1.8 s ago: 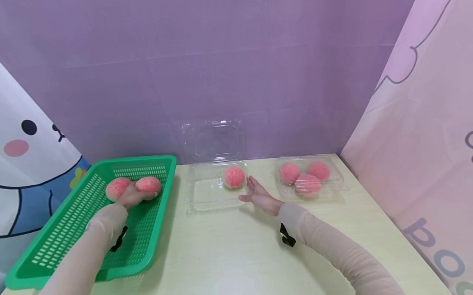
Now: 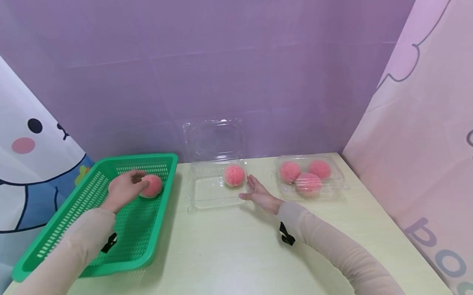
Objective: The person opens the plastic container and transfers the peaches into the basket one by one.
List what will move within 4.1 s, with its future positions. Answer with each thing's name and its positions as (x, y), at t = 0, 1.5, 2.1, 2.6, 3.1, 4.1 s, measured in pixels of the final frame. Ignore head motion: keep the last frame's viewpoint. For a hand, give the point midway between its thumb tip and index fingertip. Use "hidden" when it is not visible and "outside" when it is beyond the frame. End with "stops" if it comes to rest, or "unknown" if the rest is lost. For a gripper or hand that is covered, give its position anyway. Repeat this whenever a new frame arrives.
left hand: (147, 177) (225, 173) (232, 175) (234, 174) stops

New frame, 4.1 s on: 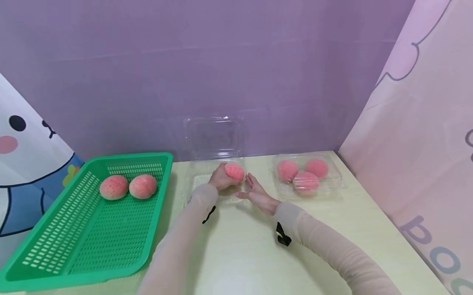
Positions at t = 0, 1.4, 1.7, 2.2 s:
pink peach: (234, 173) (228, 163) (227, 161) (219, 159)
left hand: (234, 174) (230, 166) (228, 164) (219, 161)

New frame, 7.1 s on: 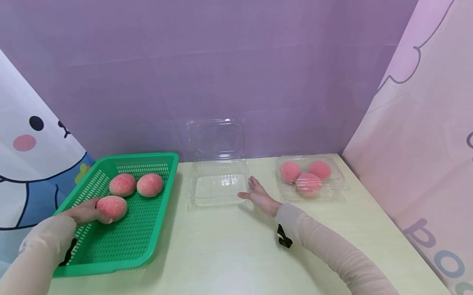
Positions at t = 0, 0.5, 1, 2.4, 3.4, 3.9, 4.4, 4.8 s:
clear plastic clamshell container with three peaches: (310, 176) (310, 176) (310, 176) (310, 176) (304, 177) (295, 178) stops
right hand: (244, 185) (244, 185) (253, 181) (355, 175) (332, 172) (326, 174) stops

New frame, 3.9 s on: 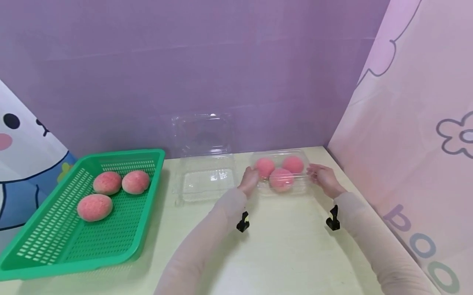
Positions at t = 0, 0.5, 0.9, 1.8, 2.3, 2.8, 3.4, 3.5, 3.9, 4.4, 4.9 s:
left hand: (254, 168) (248, 169) (249, 169) (263, 176) stops
right hand: (311, 166) (308, 167) (309, 167) (306, 177) stops

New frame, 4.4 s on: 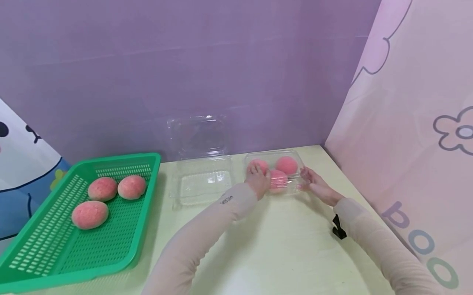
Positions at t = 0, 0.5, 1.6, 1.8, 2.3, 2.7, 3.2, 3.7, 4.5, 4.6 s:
left hand: (265, 175) (264, 175) (266, 172) (264, 176) (276, 179) (294, 175) (300, 179) (302, 178) (288, 172) (284, 172)

